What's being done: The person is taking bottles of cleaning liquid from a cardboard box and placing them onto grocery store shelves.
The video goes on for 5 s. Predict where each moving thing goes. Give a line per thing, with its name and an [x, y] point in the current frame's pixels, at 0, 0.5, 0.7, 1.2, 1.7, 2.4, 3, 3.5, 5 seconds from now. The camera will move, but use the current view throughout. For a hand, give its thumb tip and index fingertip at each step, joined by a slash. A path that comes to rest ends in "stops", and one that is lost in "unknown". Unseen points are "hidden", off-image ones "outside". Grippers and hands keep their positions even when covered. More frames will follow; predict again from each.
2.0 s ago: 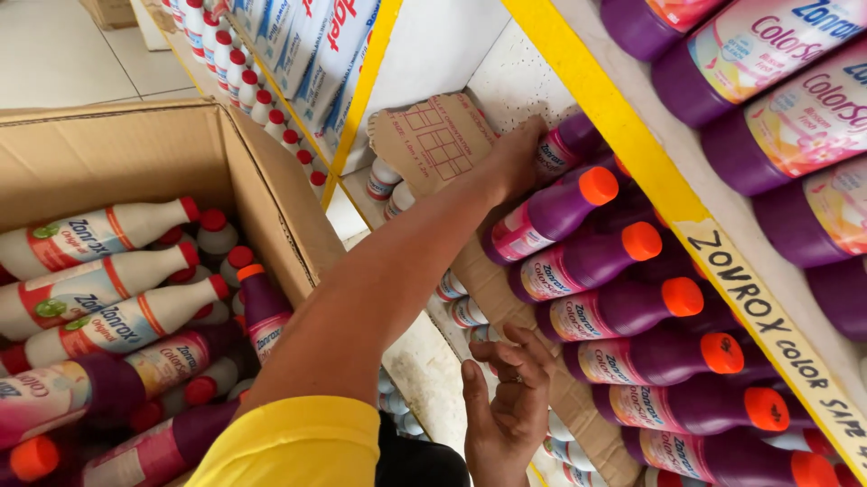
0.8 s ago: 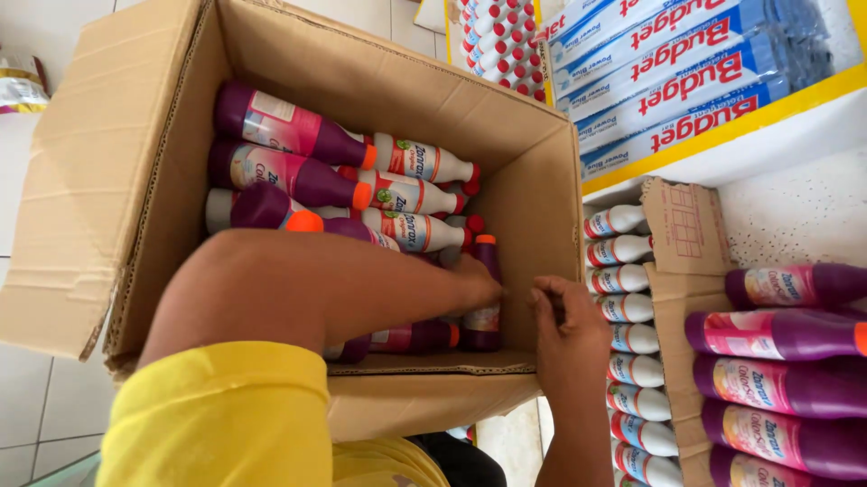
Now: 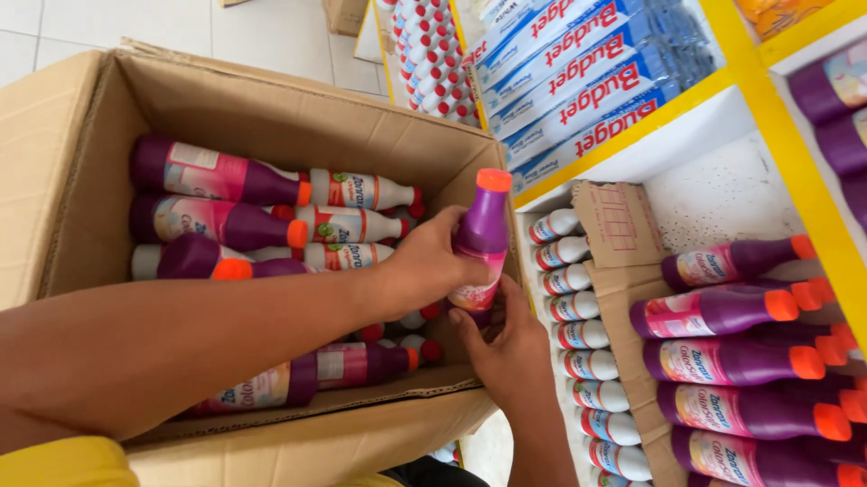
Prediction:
purple bleach bottle with orange cap: [480, 250] [549, 237] [635, 247] [728, 273] [733, 281] [736, 289] stops
purple bleach bottle with orange cap: [275, 269] [275, 269] hidden hidden hidden hidden [344, 293] [416, 324] [722, 247]
left hand: [494, 273]/[489, 232] [531, 287]/[527, 239] [595, 290]/[598, 240] [693, 296]/[695, 266] [685, 287]/[711, 261] [518, 292]/[519, 288] [331, 298]/[331, 283] [377, 315]/[429, 294] [683, 267]/[693, 234]
right hand: [455, 315]/[489, 272] [498, 306]/[542, 272] [559, 306]/[615, 285] [606, 361]/[647, 348] [612, 369]/[648, 356] [536, 338]/[543, 321] [455, 339]/[453, 322] [441, 355]/[459, 291] [624, 304]/[662, 287]

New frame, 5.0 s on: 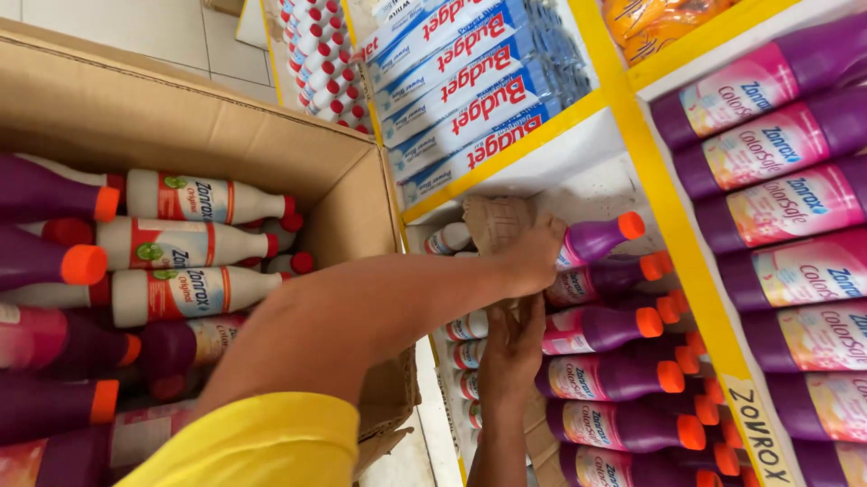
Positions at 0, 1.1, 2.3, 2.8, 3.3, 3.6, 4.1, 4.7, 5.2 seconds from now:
purple bleach bottle with orange cap: [585, 243] [605, 233] [601, 243] stops
purple bleach bottle with orange cap: [201, 341] [201, 341] [242, 357] [239, 352] [288, 324] [324, 308] [535, 285] [597, 204] [603, 211]
left hand: [555, 264]/[562, 231] [553, 248]/[557, 249] [226, 377]/[244, 331] [243, 327]/[239, 345] [276, 396]/[290, 309] [310, 367]/[309, 305] [515, 335]/[507, 286] [561, 227]/[574, 191] [559, 221]/[586, 189]
right hand: [496, 310]/[533, 288] [488, 317]/[510, 295] [303, 361]/[314, 333] [309, 351]/[327, 361] [305, 357]/[314, 328] [337, 347]/[339, 308] [510, 336]/[526, 314] [516, 371]/[537, 351] [504, 400]/[520, 378]

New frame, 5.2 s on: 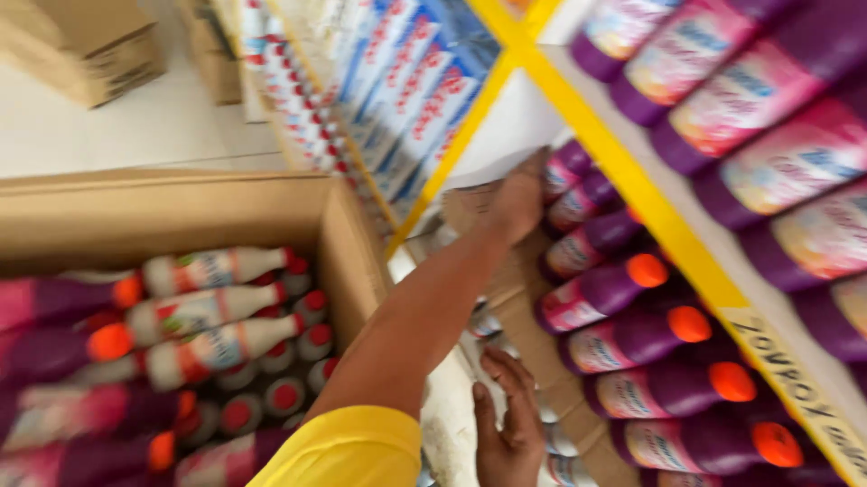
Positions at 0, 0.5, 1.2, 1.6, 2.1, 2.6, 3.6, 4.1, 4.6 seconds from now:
purple bleach bottle with orange cap: [566, 166] [550, 182] stops
purple bleach bottle with orange cap: [41, 349] [41, 349] [72, 353] [191, 315] [315, 364] [378, 328] [536, 231] [554, 210] [558, 215]
left hand: [528, 190]/[545, 149] [459, 338]/[453, 323] [124, 361]/[131, 348] [198, 342]/[182, 303] [287, 353]/[307, 313] [352, 398]/[353, 344] [520, 268]/[510, 243] [520, 243]/[526, 204] [520, 253]/[527, 232]
right hand: [475, 390]/[483, 364] [349, 447]/[330, 430] [330, 435]/[322, 417] [310, 450]/[319, 391] [306, 450]/[338, 380] [347, 398]/[361, 354] [464, 295]/[507, 258] [460, 303]/[480, 270] [473, 309]/[490, 284]

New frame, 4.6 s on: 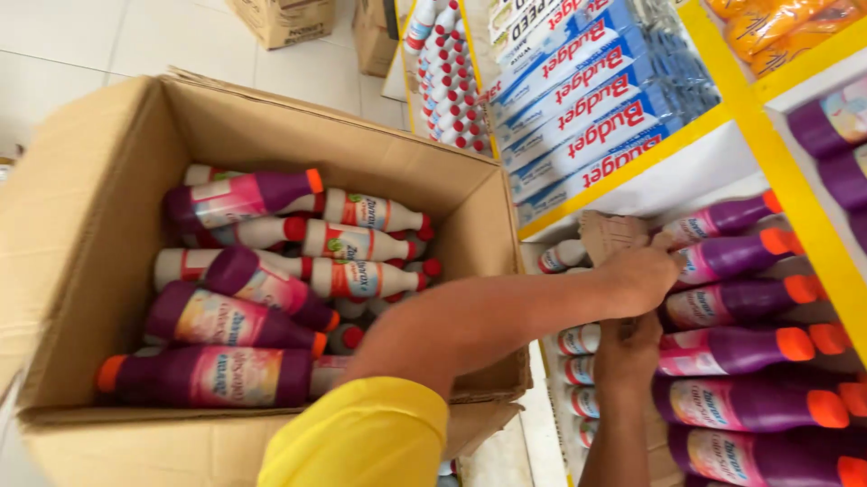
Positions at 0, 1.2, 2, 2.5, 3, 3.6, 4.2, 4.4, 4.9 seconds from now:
purple bleach bottle with orange cap: [725, 257] [725, 275] stops
purple bleach bottle with orange cap: [241, 198] [349, 201] [444, 237] [606, 257] [696, 234] [708, 238] [717, 241] stops
purple bleach bottle with orange cap: [268, 287] [268, 287] [268, 287] [268, 287] [268, 287] [268, 287] [268, 287] [268, 287] [321, 303]
left hand: [663, 280]/[674, 264] [336, 226]/[360, 175] [437, 256]/[430, 246] [588, 301]/[587, 253] [664, 262]/[677, 219] [661, 255]/[685, 221] [484, 318]/[475, 311] [354, 309]/[360, 301] [324, 326]/[279, 290]
right hand: [603, 310]/[625, 295] [404, 334]/[413, 302] [431, 313]/[453, 271] [543, 313]/[595, 292] [521, 357]/[525, 336] [525, 354]/[536, 321] [528, 358]/[532, 341] [523, 350]/[526, 333] [517, 352]/[518, 336]

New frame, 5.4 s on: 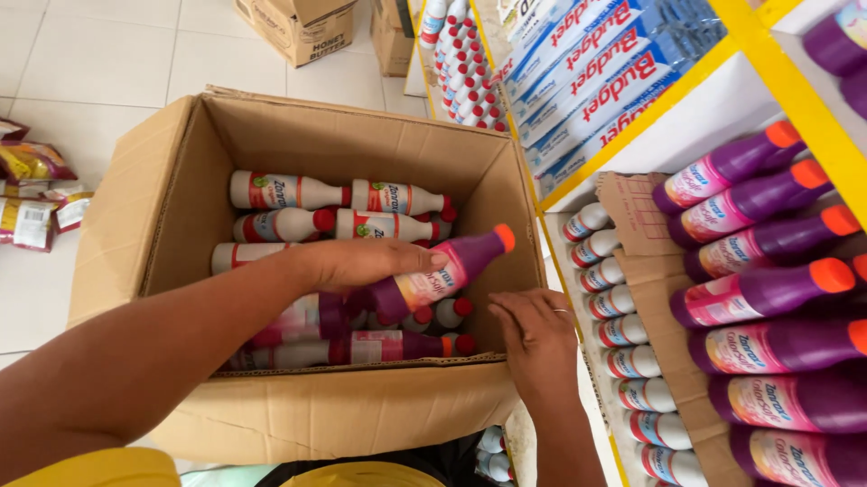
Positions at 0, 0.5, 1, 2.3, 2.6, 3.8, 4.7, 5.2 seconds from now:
purple bleach bottle with orange cap: [436, 275] [494, 265] [629, 252] [744, 262] [741, 258] [735, 266] stops
purple bleach bottle with orange cap: [301, 321] [301, 321] hidden hidden hidden [325, 289] [436, 283] [498, 236]
left hand: [441, 267]/[440, 282] [470, 312]/[491, 280] [589, 291]/[616, 243] [680, 267]/[715, 239] [660, 281]/[698, 230] [394, 338]/[392, 329] [470, 241]/[482, 213] [500, 303]/[502, 248]
right hand: [497, 309]/[497, 295] [485, 321]/[501, 293] [575, 305]/[589, 285] [655, 326]/[719, 308] [650, 313]/[690, 295] [436, 340]/[438, 332] [441, 343]/[465, 285] [492, 288]/[529, 249]

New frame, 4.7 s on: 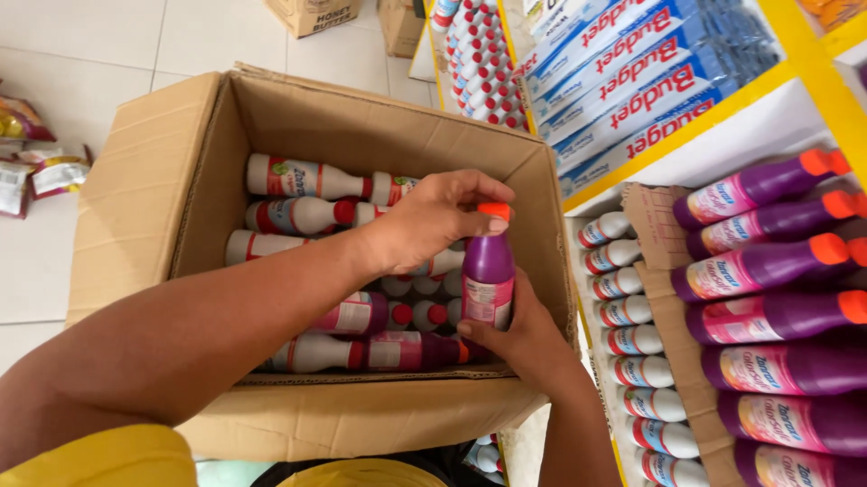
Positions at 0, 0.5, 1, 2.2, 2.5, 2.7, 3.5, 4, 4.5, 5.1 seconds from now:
purple bleach bottle with orange cap: [488, 271] [578, 226] [597, 204] [798, 231] [778, 231] [770, 234] [735, 235] stops
purple bleach bottle with orange cap: [339, 315] [339, 315] [339, 315] [339, 315] [339, 315] [339, 315] [391, 302] [423, 294] [470, 269] [503, 242]
left hand: [500, 228]/[512, 201] [525, 293]/[528, 238] [524, 262]/[522, 223] [692, 257]/[722, 217] [681, 248]/[704, 218] [668, 254]/[697, 214] [425, 296]/[434, 282] [423, 305]/[429, 281] [479, 259]/[480, 239] [473, 279]/[474, 244]
right hand: [460, 327]/[484, 272] [516, 276]/[555, 241] [516, 283]/[552, 248] [626, 338]/[639, 332] [557, 335]/[569, 317] [562, 332]/[572, 327] [508, 315]/[515, 300] [440, 327]/[449, 276] [443, 316]/[462, 265] [483, 288]/[499, 246]

